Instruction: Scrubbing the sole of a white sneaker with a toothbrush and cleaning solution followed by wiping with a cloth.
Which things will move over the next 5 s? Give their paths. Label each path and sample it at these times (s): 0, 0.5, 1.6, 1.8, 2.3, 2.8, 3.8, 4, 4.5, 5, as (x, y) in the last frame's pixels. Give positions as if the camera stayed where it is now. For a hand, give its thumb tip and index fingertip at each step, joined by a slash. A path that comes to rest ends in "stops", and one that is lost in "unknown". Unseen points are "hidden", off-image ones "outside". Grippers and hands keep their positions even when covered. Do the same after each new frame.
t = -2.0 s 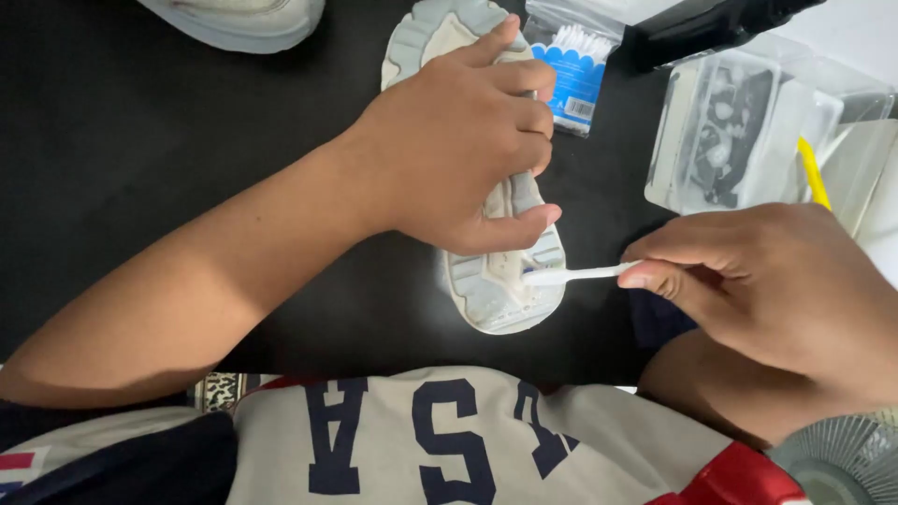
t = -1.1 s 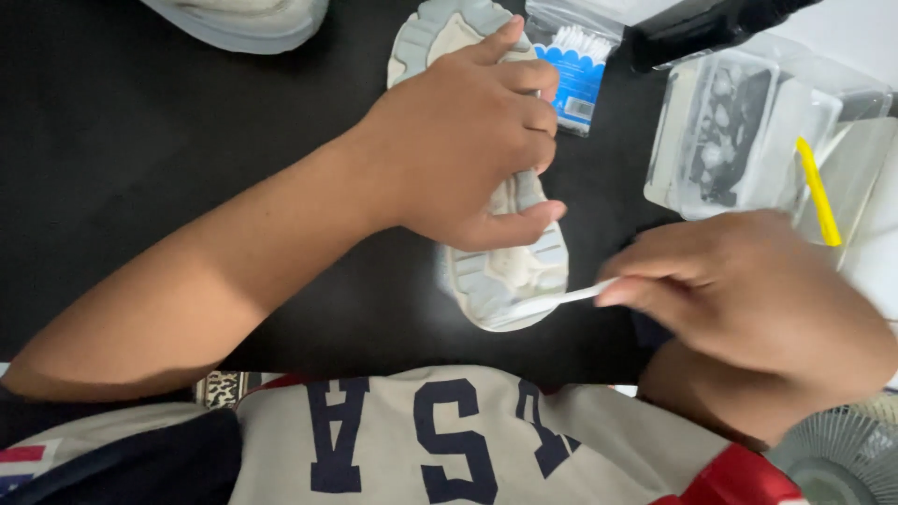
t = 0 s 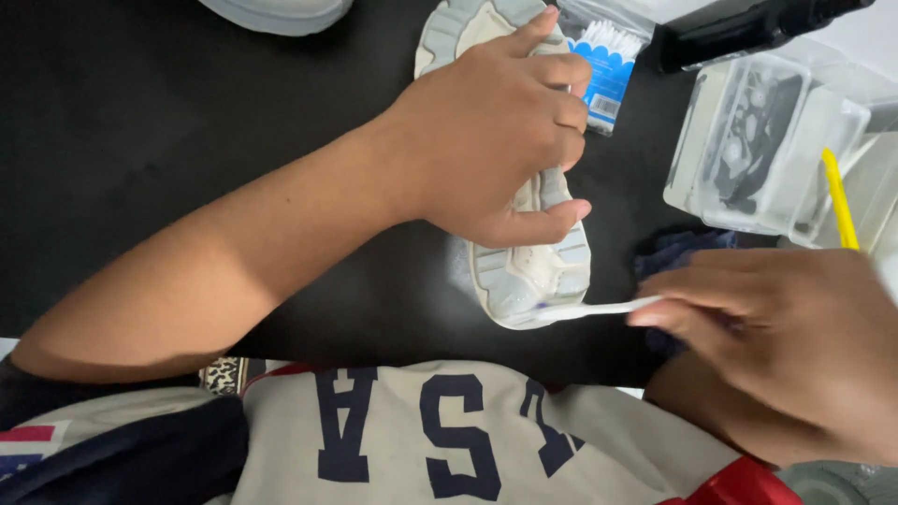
white and green toothbrush: (652, 302) (621, 302) (666, 293) (627, 303) (648, 306) (629, 309) (622, 312) (667, 307) (668, 309) outside
right hand: (645, 311)/(638, 309) (598, 317)/(601, 313) (653, 303)/(647, 295) (608, 317)/(615, 313) (631, 325)/(626, 309) (616, 323)/(615, 308) (605, 326)/(616, 322) (651, 322)/(642, 315) (650, 325)/(661, 322) outside

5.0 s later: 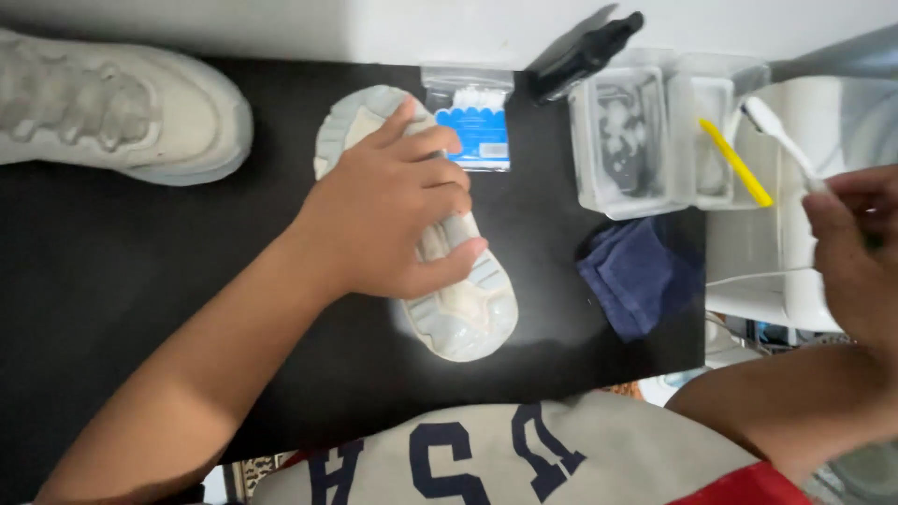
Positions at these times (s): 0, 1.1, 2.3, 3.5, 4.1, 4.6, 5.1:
white and green toothbrush: (810, 174) (740, 163) (673, 236) (540, 331) (566, 318) (588, 319) (584, 326)
right hand: (818, 195)/(829, 188) (754, 188)/(751, 184) (682, 256)/(686, 243) (547, 323)/(538, 332) (586, 315)/(569, 324) (603, 317)/(591, 319) (594, 325)/(593, 329)

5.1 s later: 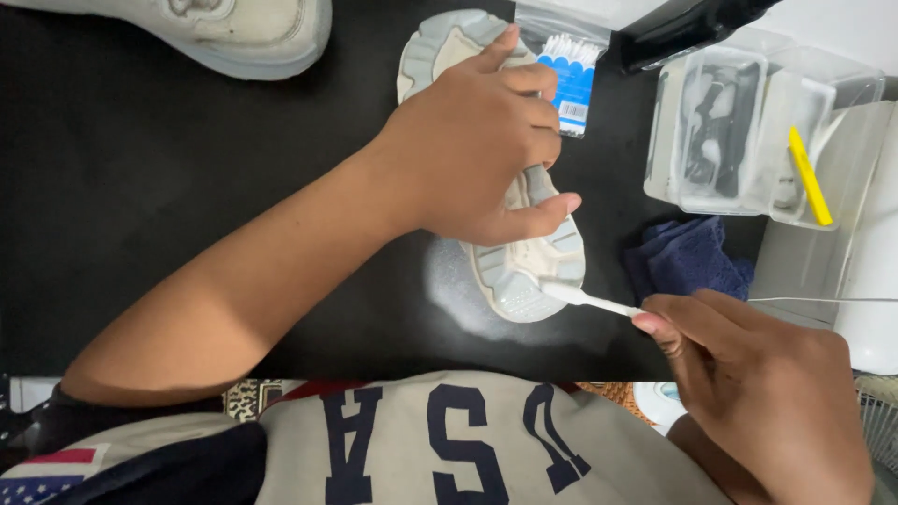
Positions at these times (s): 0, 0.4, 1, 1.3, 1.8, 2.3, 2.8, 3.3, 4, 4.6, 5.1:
white and green toothbrush: (643, 316) (647, 317) (655, 329) (667, 306) (644, 319) (664, 287) (635, 302) (619, 294) (626, 288) (598, 250) (611, 239)
left hand: (573, 209)/(521, 173) (570, 210)/(519, 172) (570, 212)/(520, 173) (567, 212)/(522, 174) (570, 207)/(520, 174) (570, 210)/(524, 172) (569, 209)/(526, 171) (573, 209)/(520, 172) (578, 207)/(526, 166) (578, 204)/(536, 159) (580, 204)/(535, 162)
right hand: (656, 316)/(649, 321) (662, 308)/(659, 321) (671, 326)/(668, 328) (674, 304)/(679, 309) (657, 317)/(658, 325) (671, 293)/(660, 285) (629, 306)/(615, 305) (611, 305)/(606, 301) (613, 290)/(628, 277) (616, 244)/(592, 259) (613, 230)/(617, 233)

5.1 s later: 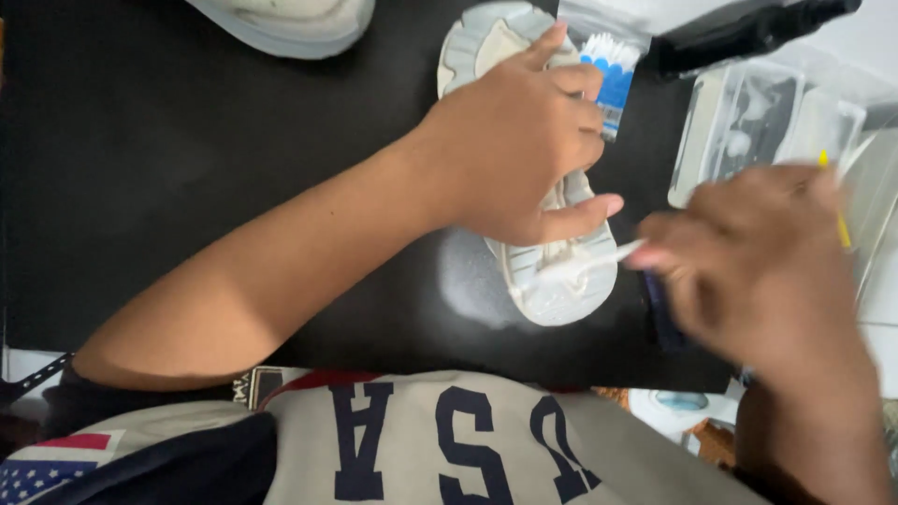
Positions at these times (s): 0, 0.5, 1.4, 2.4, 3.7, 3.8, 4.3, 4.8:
white and green toothbrush: (638, 248) (657, 285) (673, 293) (636, 329) (650, 311) (609, 332) (848, 348) (882, 341)
right hand: (641, 239)/(645, 243) (658, 276)/(656, 275) (685, 296)/(675, 285) (633, 330)/(625, 325) (648, 313)/(639, 311) (605, 337)/(596, 331) (828, 338)/(834, 338) (846, 332)/(846, 327)

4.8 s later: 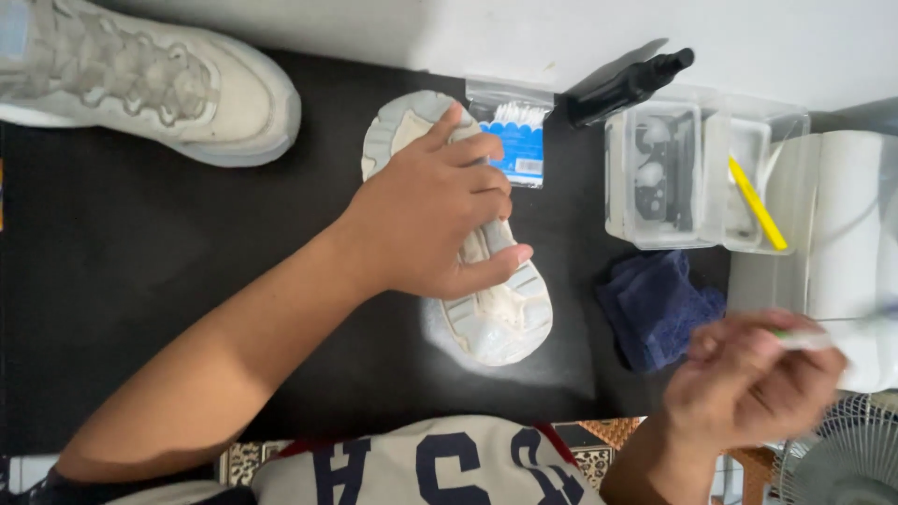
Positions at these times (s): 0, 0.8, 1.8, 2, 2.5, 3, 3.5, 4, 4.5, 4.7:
white and green toothbrush: (807, 339) (759, 238) (733, 208) stops
yellow brush: (758, 203) (758, 203) (761, 198) (788, 177) (763, 210) (799, 183) (734, 150) (734, 156) (756, 250) (722, 273)
right hand: (765, 336)/(772, 331) (769, 258)/(781, 245) (749, 190)/(753, 183) (799, 196)/(802, 186) (762, 211)/(762, 207) (806, 200)/(811, 187) (742, 156)/(737, 173) (742, 162)/(736, 174) (762, 262)/(768, 249) (733, 289)/(733, 276)

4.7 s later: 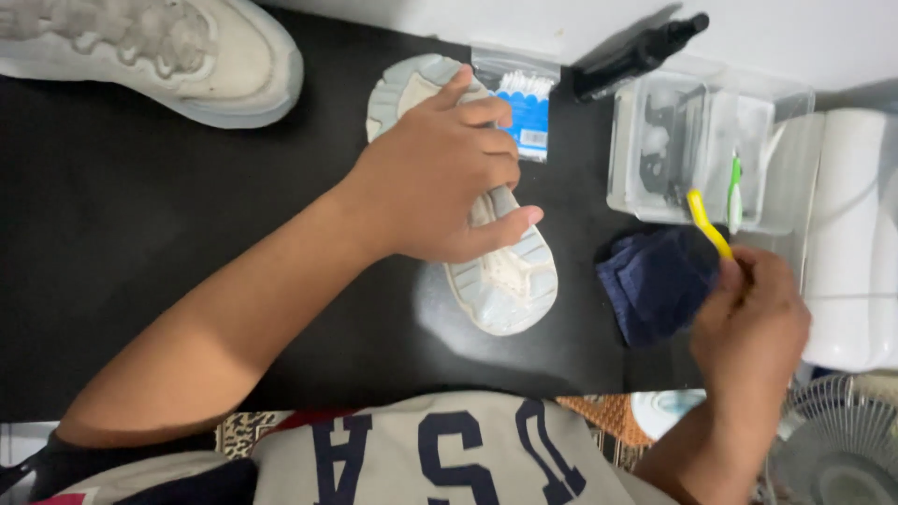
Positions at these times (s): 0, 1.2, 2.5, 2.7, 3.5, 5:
white sneaker with pale blue sole: (463, 194) (479, 188) (481, 188) (482, 188) stops
yellow brush: (724, 250) (653, 282) (651, 295) (638, 300) (599, 350) (659, 318)
left hand: (534, 219)/(493, 198) (563, 193)/(514, 177) (565, 196)/(515, 180) (568, 193)/(513, 183) (571, 190)/(523, 173) (574, 195)/(521, 173)
right hand: (733, 267)/(733, 255) (595, 252)/(674, 315) (615, 290)/(656, 315) (632, 293)/(638, 313) (577, 341)/(575, 317) (593, 331)/(592, 307)

